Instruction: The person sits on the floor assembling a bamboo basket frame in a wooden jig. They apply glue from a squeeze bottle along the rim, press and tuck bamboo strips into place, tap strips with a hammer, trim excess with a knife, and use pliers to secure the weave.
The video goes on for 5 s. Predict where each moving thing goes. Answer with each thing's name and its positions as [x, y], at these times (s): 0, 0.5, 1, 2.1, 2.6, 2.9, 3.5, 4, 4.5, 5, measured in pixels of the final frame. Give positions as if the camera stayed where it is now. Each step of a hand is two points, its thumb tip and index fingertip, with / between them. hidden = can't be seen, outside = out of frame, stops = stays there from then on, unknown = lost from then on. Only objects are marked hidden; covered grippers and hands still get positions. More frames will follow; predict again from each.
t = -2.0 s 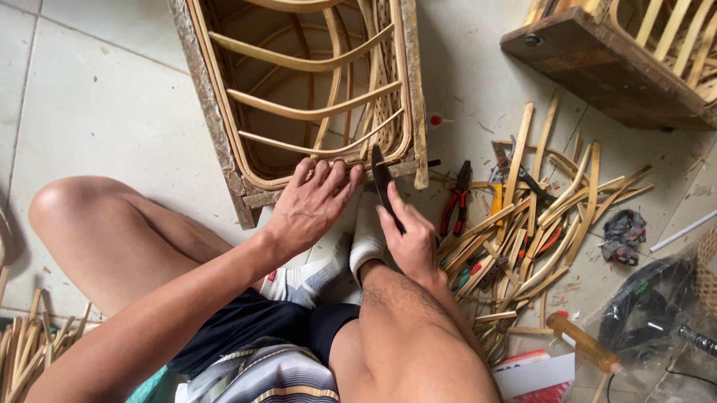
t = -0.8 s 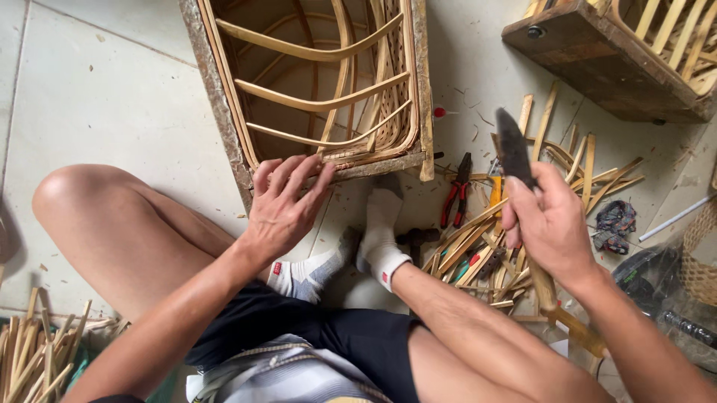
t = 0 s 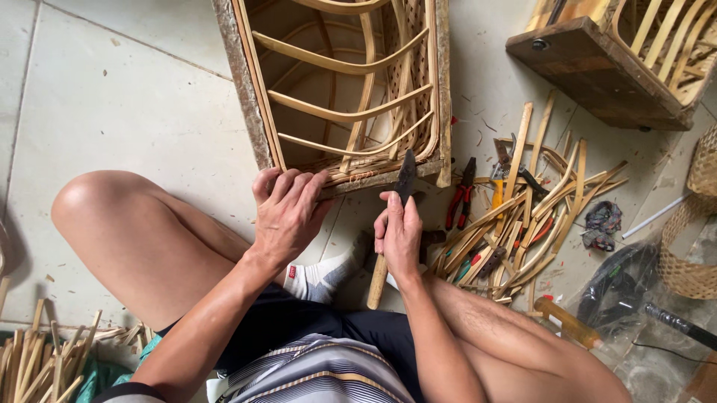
bamboo basket in wooden jig: [341, 87] [337, 91] [332, 101] [339, 94] [345, 91] [346, 91] [338, 86] [340, 85] [343, 92] [343, 96]
knife with wooden handle: [393, 224] [400, 238] [488, 161] [442, 171] stops
red-handled pliers: [463, 194] [463, 194] [463, 194] [484, 179] [397, 174] [397, 174] [399, 171] [400, 170] [397, 170] [391, 172]
left hand: [328, 201]/[323, 169] [323, 202]/[315, 175] [298, 204]/[299, 186] [311, 196]/[316, 205] [314, 193]/[321, 203] [315, 194]/[323, 197] [330, 198]/[326, 175] [326, 178]/[326, 152] [287, 216]/[314, 185] [296, 204]/[308, 178]
right hand: [396, 195]/[381, 199] [426, 201]/[403, 203] [470, 157]/[480, 161] [497, 204]/[489, 184] [442, 179]/[428, 154] [444, 180]/[420, 154] [451, 175]/[413, 148] [448, 174]/[417, 153] [432, 172]/[435, 162] [427, 173]/[420, 162]

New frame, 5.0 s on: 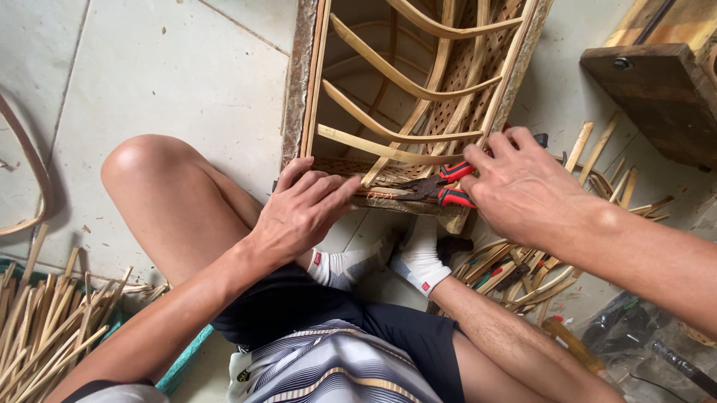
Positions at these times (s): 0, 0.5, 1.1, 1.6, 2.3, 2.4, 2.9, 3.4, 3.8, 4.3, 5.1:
bamboo basket in wooden jig: [410, 98] [407, 100] [404, 112] [403, 116] [414, 84] [414, 81] [400, 115] [386, 112] [392, 111] [392, 104] [380, 115]
knife with wooden handle: [494, 191] [494, 191] [494, 191] [494, 191] [494, 191] [494, 191] [494, 191] [494, 191] [488, 196] [446, 285] [397, 250]
red-handled pliers: [445, 186] [429, 187] [438, 193] [452, 196] [375, 214] [361, 211] [551, 214] [522, 217] [516, 223] stops
left hand: [340, 203]/[357, 178] [353, 188]/[345, 198] [347, 187]/[349, 192] [346, 187]/[350, 191] [310, 167]/[284, 128] [314, 163]/[284, 121] [346, 211]/[376, 188] [361, 212]/[406, 193] [369, 208]/[392, 190] [336, 204]/[334, 172] [306, 183]/[270, 134]
right hand: [485, 196]/[477, 181] [463, 194]/[472, 185] [473, 189]/[478, 179] [487, 194]/[496, 187] [417, 215]/[424, 194] [408, 205]/[413, 188] [524, 210]/[517, 223] [491, 208]/[502, 216] [468, 174]/[482, 166] [442, 245]/[435, 245] [396, 225]/[379, 223]

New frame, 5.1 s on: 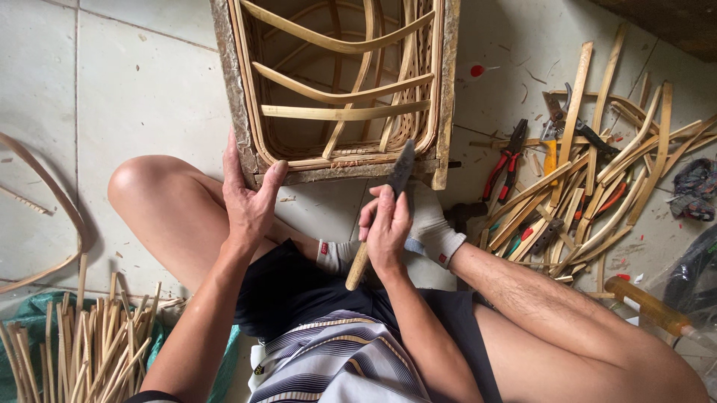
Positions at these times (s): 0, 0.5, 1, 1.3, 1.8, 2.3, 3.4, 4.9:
bamboo basket in wooden jig: [338, 81] [343, 82] [339, 83] [338, 83] [338, 85] [344, 78] [345, 56] [362, 56]
knife with wooden handle: [382, 213] [379, 211] [369, 217] [363, 229] [401, 202] [507, 175] [470, 116] [470, 116]
glue bottle with red cap: [474, 74] [474, 74] [474, 74] [474, 74] [474, 74] [474, 74] [474, 74] [418, 154]
left hand: [281, 164]/[237, 125] [282, 164]/[237, 125] [279, 163]/[237, 124] [270, 158]/[233, 123] [341, 184]/[352, 156] [365, 203]/[387, 171] [290, 187]/[272, 151] [298, 159]/[244, 118]
right hand: [385, 191]/[371, 194] [383, 189]/[370, 193] [371, 189]/[357, 198] [361, 209]/[349, 203] [387, 203]/[402, 176] [501, 155]/[534, 137] [592, 64]/[604, 49] [438, 173]/[424, 137]

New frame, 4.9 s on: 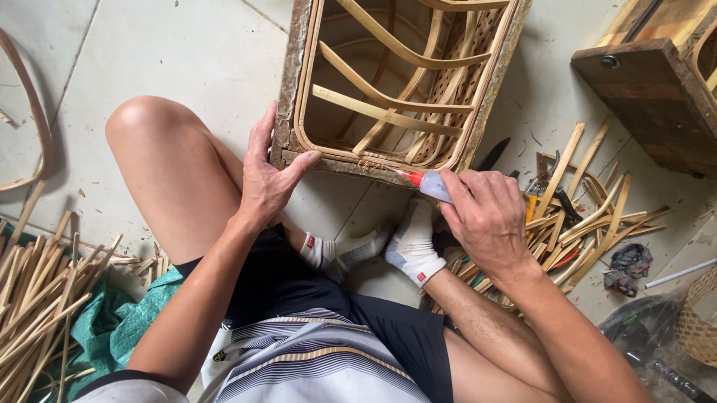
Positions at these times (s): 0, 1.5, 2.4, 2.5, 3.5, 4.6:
bamboo basket in wooden jig: [399, 81] [415, 48] [389, 82] [389, 82] [383, 74] [386, 50]
glue bottle with red cap: [432, 185] [374, 164] [458, 188] [451, 187] [455, 194] [473, 137]
left hand: [316, 156]/[274, 101] [299, 137]/[280, 102] [311, 155]/[275, 102] [311, 156]/[275, 102] [302, 157]/[270, 108] [297, 162]/[266, 111]
right hand: [444, 206]/[445, 171] [389, 183]/[382, 149] [467, 202]/[470, 175] [461, 201]/[463, 173] [454, 200]/[450, 202] [475, 142]/[469, 150]

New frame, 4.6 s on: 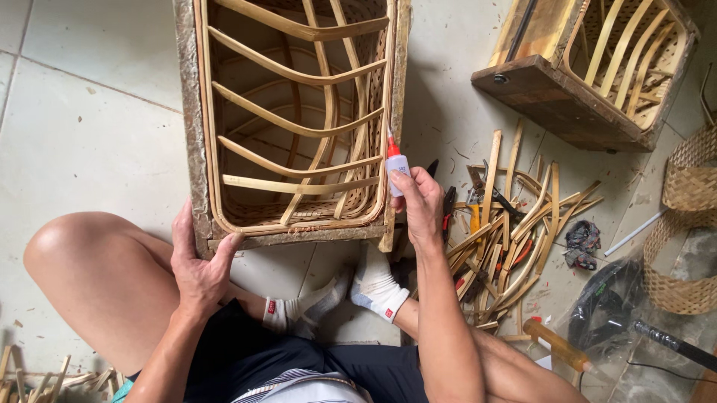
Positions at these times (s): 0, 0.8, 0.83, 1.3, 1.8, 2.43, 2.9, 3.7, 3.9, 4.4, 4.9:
bamboo basket in wooden jig: [297, 112] [297, 99] [296, 99] [297, 88] [301, 82] [300, 81] [293, 83] [287, 87] [289, 91] [294, 87] [291, 93]
glue bottle with red cap: [397, 170] [401, 138] [402, 139] [414, 29] [225, 122] [186, 140] [190, 67] outside outside outside outside
left hand: [236, 234]/[193, 196] [241, 237]/[192, 197] [240, 237]/[191, 196] [237, 226]/[202, 190] [228, 200]/[208, 174] [226, 197]/[210, 174] [224, 199]/[207, 173] [224, 205]/[206, 176] [224, 207]/[206, 178] [227, 217]/[205, 186] [223, 216]/[199, 187]
right hand: [398, 175]/[397, 182] [400, 143]/[399, 148] [400, 144]/[399, 148] [413, 56]/[427, 17] [260, 106]/[229, 92] [222, 126]/[197, 111] [219, 44]/[192, 39] outside outside outside outside

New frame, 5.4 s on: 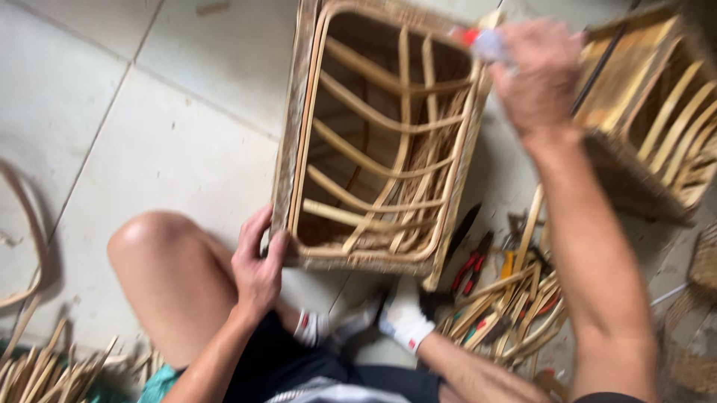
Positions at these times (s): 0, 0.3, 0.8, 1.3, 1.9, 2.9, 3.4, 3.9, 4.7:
bamboo basket in wooden jig: [383, 132] [382, 157] [378, 172] [378, 172] [384, 152] [382, 121] [391, 112] [390, 126] [380, 144]
glue bottle with red cap: [485, 44] [591, 167] [538, 338] [512, 313] [508, 215] [493, 186] stops
left hand: [280, 234]/[271, 209] [268, 227]/[269, 206] outside [269, 260]/[257, 243] [326, 263]/[327, 231] [308, 160]/[284, 116] [145, 183]/[88, 164] unknown
right hand: [502, 61]/[506, 43] [581, 176]/[597, 159] [520, 322]/[531, 310] [494, 307]/[514, 291] [492, 203]/[505, 196] [415, 242]/[429, 231] [444, 245]/[456, 232] [455, 244]/[455, 229] [405, 253]/[414, 231]

